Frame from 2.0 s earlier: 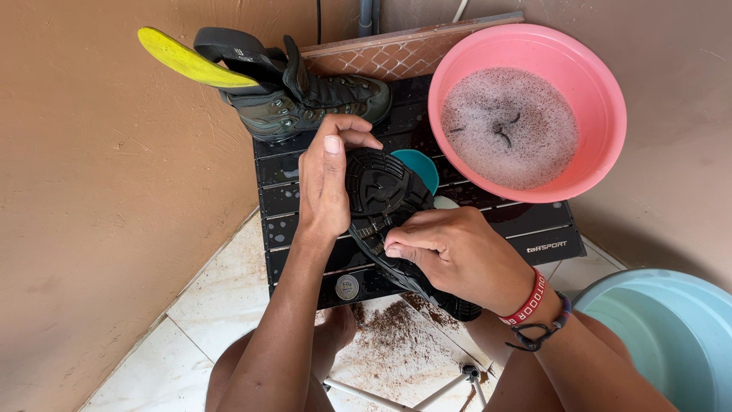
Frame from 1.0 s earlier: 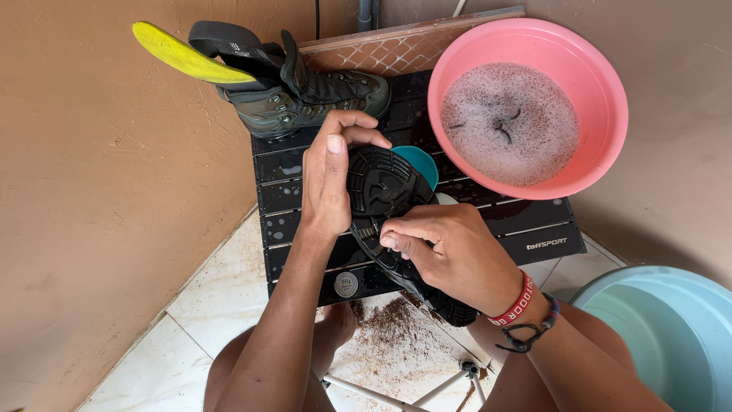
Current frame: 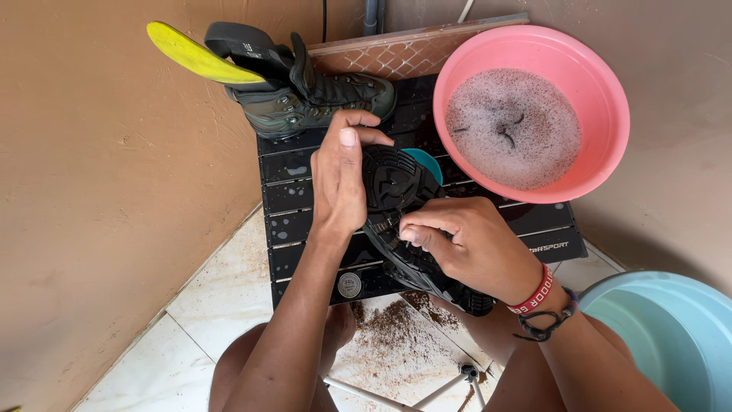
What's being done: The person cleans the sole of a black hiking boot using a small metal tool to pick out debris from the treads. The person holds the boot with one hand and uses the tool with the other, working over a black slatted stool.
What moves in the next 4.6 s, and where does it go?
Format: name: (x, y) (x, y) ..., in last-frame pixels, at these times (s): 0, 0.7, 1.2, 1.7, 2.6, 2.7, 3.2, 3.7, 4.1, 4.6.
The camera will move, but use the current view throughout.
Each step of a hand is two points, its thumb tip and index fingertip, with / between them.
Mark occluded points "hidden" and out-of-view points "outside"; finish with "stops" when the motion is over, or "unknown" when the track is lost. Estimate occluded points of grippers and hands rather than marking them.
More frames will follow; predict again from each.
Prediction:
small metal pick tool: (398, 229) (406, 225) (404, 214) (405, 213) (406, 219) (403, 217) (403, 214) (406, 210) (402, 213) (405, 216)
left hand: (343, 131)/(378, 126) (336, 126)/(368, 124) (330, 122)/(361, 125) (331, 120)/(362, 126) (329, 122)/(362, 127) (330, 122)/(363, 126) (329, 121)/(363, 126) (337, 127)/(371, 130) stops
right hand: (404, 227)/(412, 243) (422, 218)/(406, 224) (422, 208)/(401, 209) (426, 208)/(405, 205) (424, 215)/(403, 208) (421, 214)/(400, 207) (421, 212)/(402, 203) (418, 206)/(404, 198) (412, 209)/(401, 207) (414, 214)/(417, 214)

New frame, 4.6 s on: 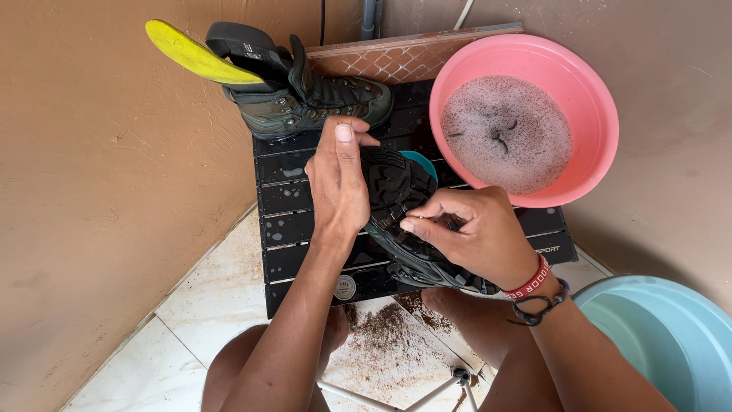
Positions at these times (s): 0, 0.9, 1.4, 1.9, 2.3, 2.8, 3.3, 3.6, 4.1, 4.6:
black-soled hiking boot: (413, 222) (412, 222) (416, 226) (378, 238) (369, 242) (368, 233) (373, 241) (370, 238) (361, 229) (359, 229)
small metal pick tool: (401, 219) (403, 215) (438, 205) (461, 195) (444, 182) (420, 179) (404, 210) (392, 225) (385, 235) (376, 240)
left hand: (335, 130)/(368, 130) (332, 130)/(366, 130) (333, 131)/(371, 132) (323, 150)/(336, 147) (322, 156)/(327, 155) (328, 145)/(327, 138) (277, 164)/(353, 164) (289, 195)/(351, 172) (311, 231)/(354, 188) (302, 218)/(350, 189)
right hand: (411, 217)/(413, 217) (411, 212)/(416, 221) (446, 196)/(446, 197) (455, 176)/(449, 183) (440, 164)/(428, 173) (417, 187)/(420, 181) (412, 222)/(413, 210) (402, 233)/(398, 228) (395, 245)/(401, 246) (386, 253)/(391, 249)

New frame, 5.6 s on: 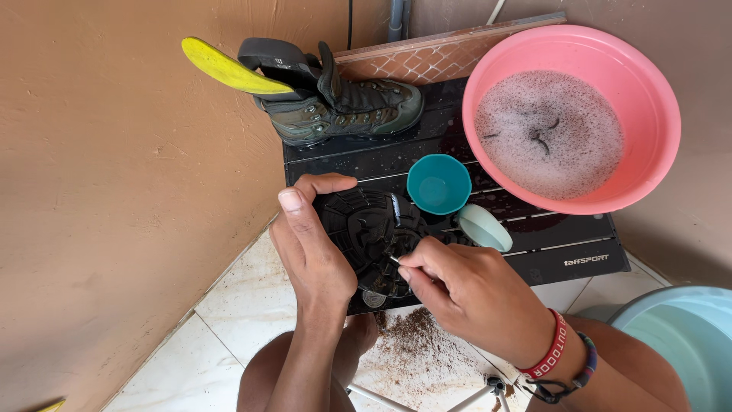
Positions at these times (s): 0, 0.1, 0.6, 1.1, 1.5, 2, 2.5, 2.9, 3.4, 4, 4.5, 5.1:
small metal pick tool: (396, 260) (393, 259) (394, 258) (392, 256) (387, 267) (381, 274) (377, 273) (373, 279) (380, 270) (435, 222) (399, 274) (381, 276)
left hand: (282, 197)/(354, 189) (279, 195)/(350, 186) (270, 191)/(347, 184) (275, 193)/(350, 184) (275, 196)/(350, 184) (270, 193)/(348, 182) (262, 193)/(341, 182) (260, 194)/(343, 183) (265, 194)/(345, 181) (267, 176)/(349, 177) (265, 161)/(346, 165) (259, 167)/(344, 166)
right hand: (409, 275)/(411, 271) (404, 274)/(409, 269) (403, 273)/(409, 272) (403, 270)/(408, 266) (398, 280)/(402, 274) (394, 287)/(396, 283) (388, 284)/(390, 280) (385, 290)/(385, 287) (391, 280)/(395, 278) (446, 233)/(449, 226) (409, 278)/(411, 274) (389, 285)/(401, 286)

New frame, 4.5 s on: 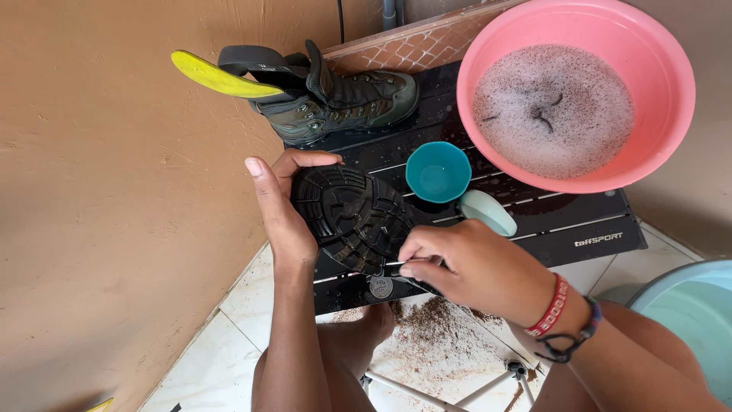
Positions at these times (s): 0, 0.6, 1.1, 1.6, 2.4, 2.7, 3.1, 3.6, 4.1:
small metal pick tool: (396, 264) (380, 268) (385, 271) (377, 267) (385, 268) (396, 272) (378, 269) (384, 260) (385, 259)
left hand: (250, 165)/(334, 161) (245, 171)/(332, 163) (249, 167)/(337, 164) (242, 169)/(329, 162) (256, 168)/(339, 161) (266, 171)/(348, 163) (263, 164)/(345, 158) (253, 159)/(337, 154) (250, 156)/(338, 153)
right hand: (406, 268)/(408, 264) (387, 276)/(399, 276) (395, 275)/(409, 280) (387, 273)/(399, 281) (395, 274)/(409, 276) (429, 275)/(428, 284) (384, 275)/(376, 270) (399, 252)/(394, 273) (416, 250)/(402, 272)

